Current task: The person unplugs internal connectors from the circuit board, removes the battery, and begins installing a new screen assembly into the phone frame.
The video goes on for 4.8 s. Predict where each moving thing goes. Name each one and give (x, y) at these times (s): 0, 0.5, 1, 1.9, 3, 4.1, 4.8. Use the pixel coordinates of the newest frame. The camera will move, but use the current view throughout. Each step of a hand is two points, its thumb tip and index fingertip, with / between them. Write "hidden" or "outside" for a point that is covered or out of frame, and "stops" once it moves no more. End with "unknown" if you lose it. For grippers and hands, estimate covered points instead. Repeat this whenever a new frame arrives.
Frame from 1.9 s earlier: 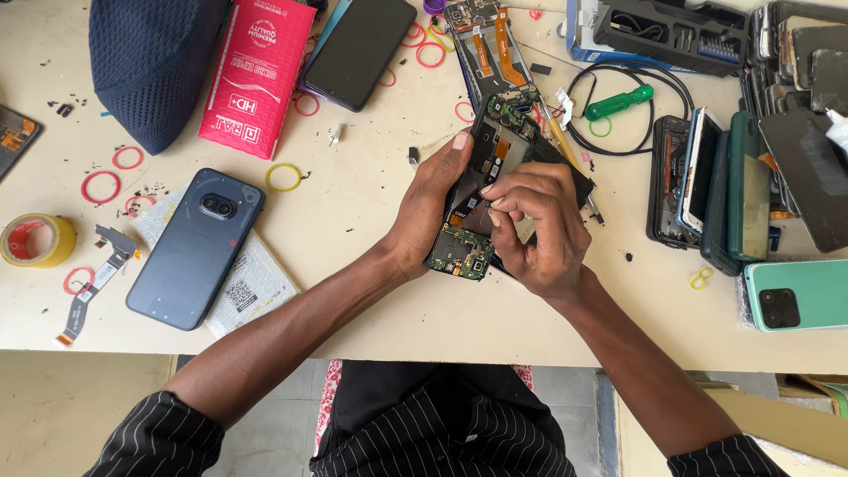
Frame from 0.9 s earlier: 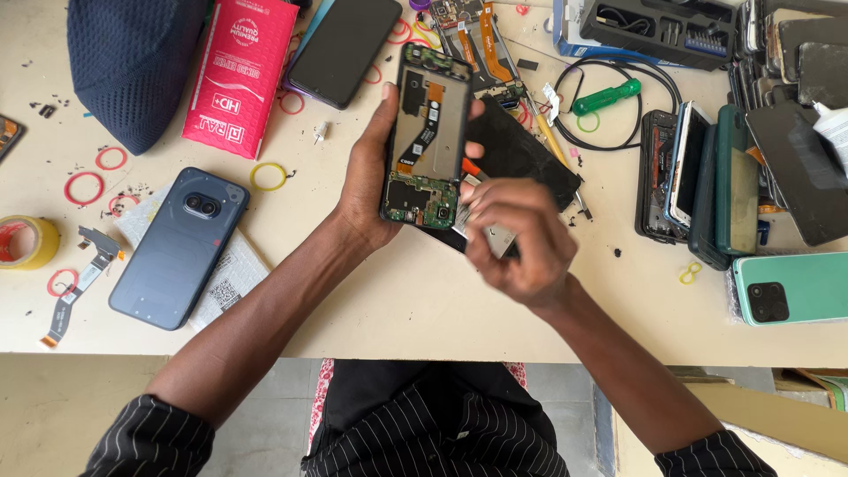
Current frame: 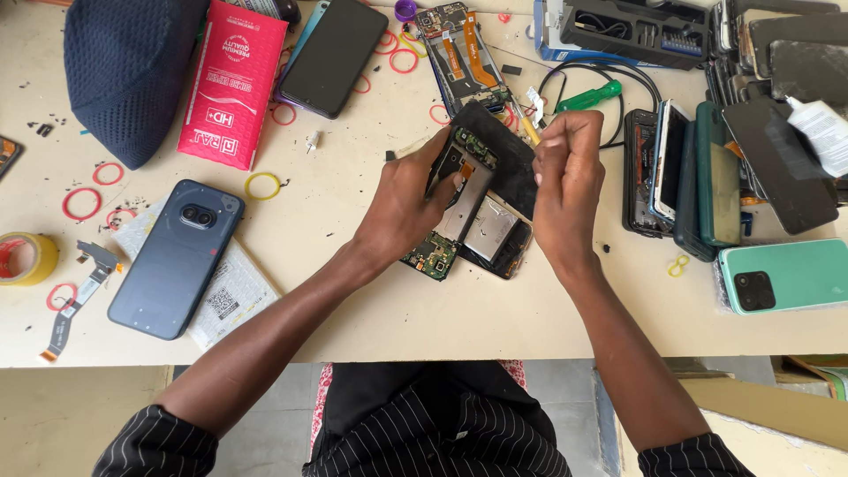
opened phone frame with circuit board: (449, 201) (443, 207) (443, 207) (443, 207) (443, 207) (467, 187) (488, 200)
blue smartphone with round camera: (176, 260) (176, 260) (163, 260) outside (172, 216) (193, 237) (193, 237)
left hand: (457, 178)/(453, 123) (399, 199)/(363, 157) (192, 263)/(131, 209) outside (201, 248)/(176, 181) (482, 222)/(456, 119) (476, 175)/(476, 129)
right hand: (553, 131)/(548, 139) (521, 152)/(509, 138) (502, 160)/(490, 149) (491, 169)/(480, 162) (489, 162)/(476, 153) (519, 141)/(514, 127) (517, 145)/(502, 141)

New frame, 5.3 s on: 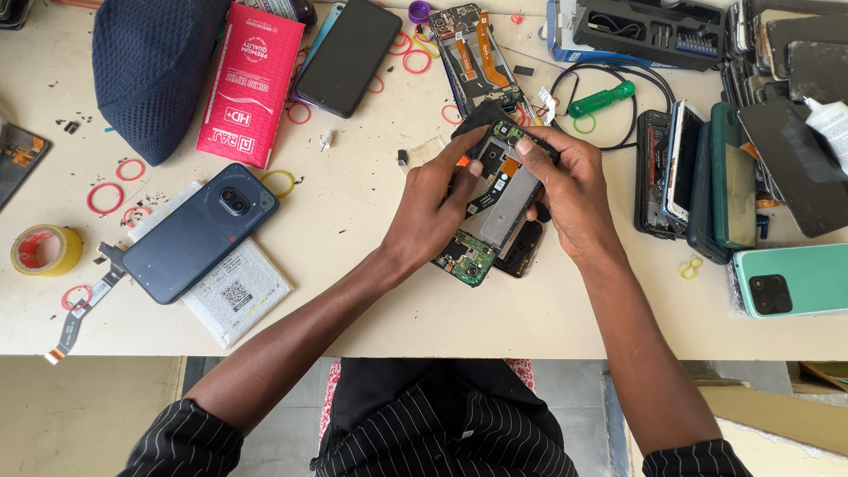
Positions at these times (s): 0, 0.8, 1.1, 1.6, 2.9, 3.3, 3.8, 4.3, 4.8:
opened phone frame with circuit board: (494, 201) (496, 204) (494, 204) (495, 206) (482, 193) (483, 188) (485, 190) (466, 186) (462, 189)
left hand: (476, 167)/(482, 131) (472, 159)/(479, 135) (480, 178)/(476, 157) (471, 176)/(479, 152) (489, 217)/(489, 126) (493, 207)/(494, 113) (474, 163)/(489, 108) (431, 124)/(482, 110) (423, 138)/(478, 102)
right hand: (521, 143)/(511, 135) (519, 143)/(508, 137) (517, 145)/(506, 136) (518, 142)/(508, 139) (487, 163)/(494, 142) (494, 157)/(500, 148) (490, 158)/(504, 153) (477, 166)/(479, 149) (470, 172)/(478, 160)

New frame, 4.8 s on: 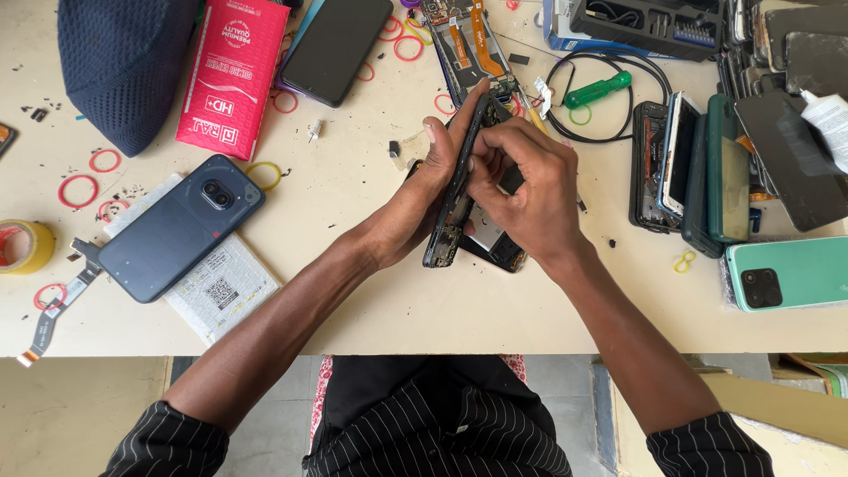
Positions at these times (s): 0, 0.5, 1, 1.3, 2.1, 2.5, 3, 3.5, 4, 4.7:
opened phone frame with circuit board: (460, 179) (467, 183) (468, 191) (466, 191) (474, 184) (468, 189) (470, 191) (467, 197) stops
left hand: (423, 125)/(477, 87) (452, 124)/(480, 82) (465, 177)/(479, 92) (474, 166)/(485, 91) (446, 140)/(465, 84) (482, 156)/(463, 82) (469, 142)/(481, 92) (465, 173)/(481, 102) (480, 162)/(479, 99) (461, 170)/(473, 100)
right hand: (468, 162)/(477, 149) (466, 158)/(484, 149) (480, 161)/(492, 154) (478, 161)/(497, 155) (477, 150)/(506, 119) (485, 150)/(498, 144) (493, 156)/(511, 147) (489, 158)/(512, 151) (494, 155)/(525, 149) (499, 153)/(531, 147)

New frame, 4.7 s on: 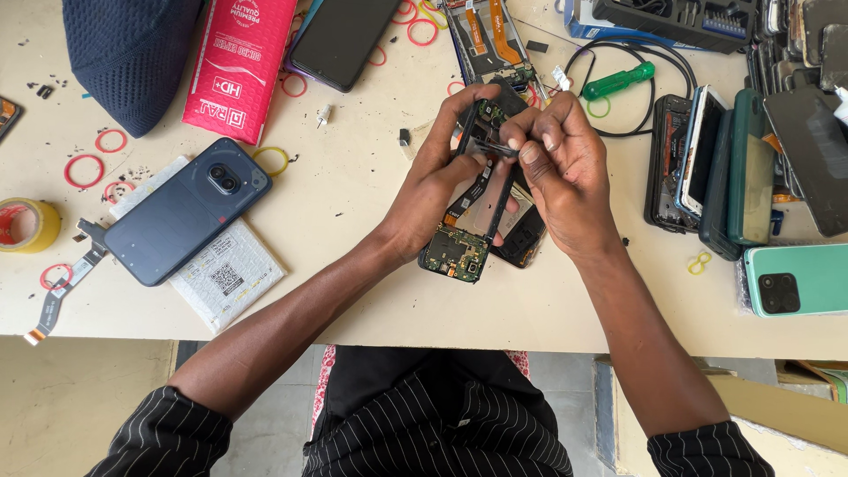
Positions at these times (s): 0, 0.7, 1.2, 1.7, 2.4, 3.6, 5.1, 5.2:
left hand: (476, 164)/(492, 91) (484, 202)/(508, 83) (483, 171)/(497, 85) (482, 158)/(497, 82) (493, 165)/(499, 86) (504, 170)/(491, 105) (488, 182)/(507, 92) (487, 184)/(506, 94)
right hand: (517, 147)/(551, 142) (495, 156)/(502, 137) (506, 151)/(510, 152) (510, 142)/(514, 142) (523, 138)/(527, 138) (555, 126)/(558, 128) (506, 159)/(516, 157) (509, 159)/(518, 155)

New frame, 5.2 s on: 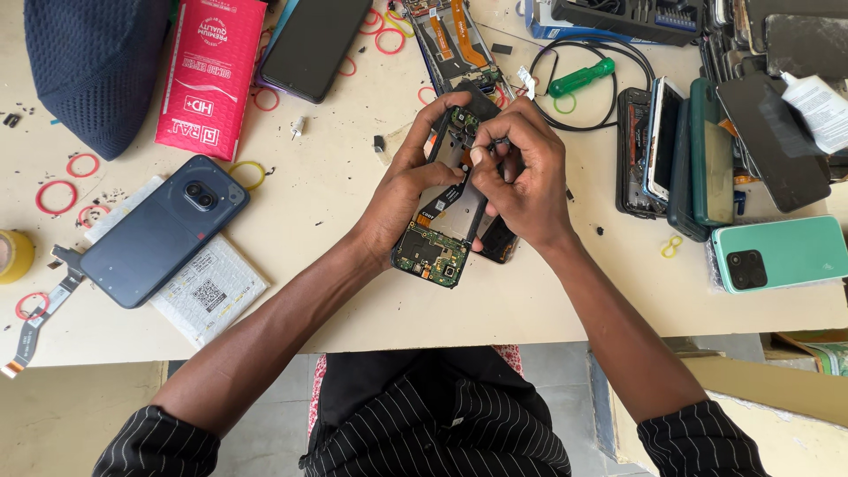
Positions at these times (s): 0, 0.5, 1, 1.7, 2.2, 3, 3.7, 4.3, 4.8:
opened phone frame with circuit board: (448, 196) (447, 198) (447, 187) (456, 200) (445, 197) (447, 203) (451, 204) (448, 202) (474, 191)
left hand: (454, 181)/(466, 94) (454, 153)/(460, 109) (449, 199)/(446, 75) (463, 206)/(469, 93) (439, 191)/(466, 95) (446, 140)/(472, 102) (436, 161)/(480, 117) (444, 138)/(486, 158) (444, 156)/(493, 151)
right hand: (475, 156)/(483, 152) (488, 157)/(489, 155) (471, 143)/(484, 109) (472, 148)/(509, 134) (568, 89)/(553, 89) (544, 102)/(522, 84) (521, 107)/(524, 98) (554, 125)/(530, 103) (551, 85)/(536, 75)

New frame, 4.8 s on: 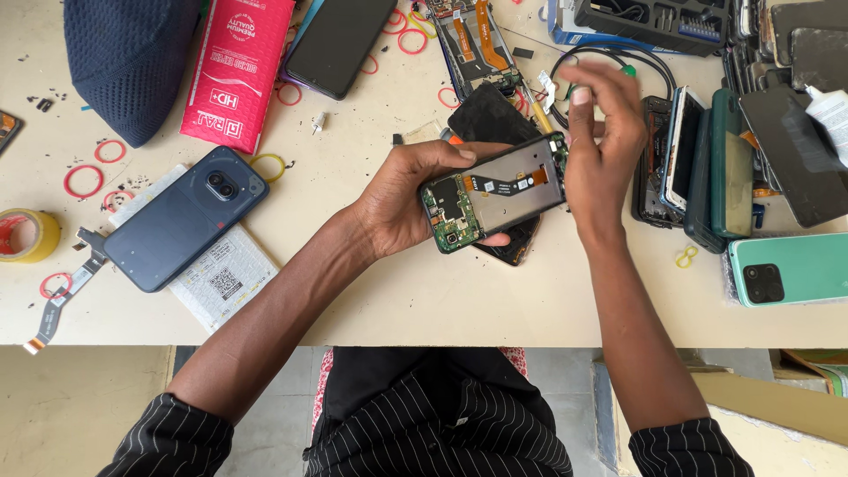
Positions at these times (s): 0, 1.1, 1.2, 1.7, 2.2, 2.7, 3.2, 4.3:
opened phone frame with circuit board: (496, 192) (428, 173) (432, 177) (443, 188) (444, 188) (426, 168) (429, 170) (456, 181)
left hand: (468, 156)/(516, 153) (420, 107)/(464, 92) (415, 91)/(469, 94) (404, 94)/(480, 106) (401, 96)/(481, 107) (367, 80)/(446, 76) (370, 78)/(451, 69) (402, 95)/(477, 95)
right hand: (578, 89)/(563, 79) (490, 152)/(481, 139) (496, 131)/(492, 118) (468, 165)/(472, 158) (476, 171)/(483, 170) (497, 195)/(502, 194) (500, 173)/(484, 183) (473, 160)/(492, 137)

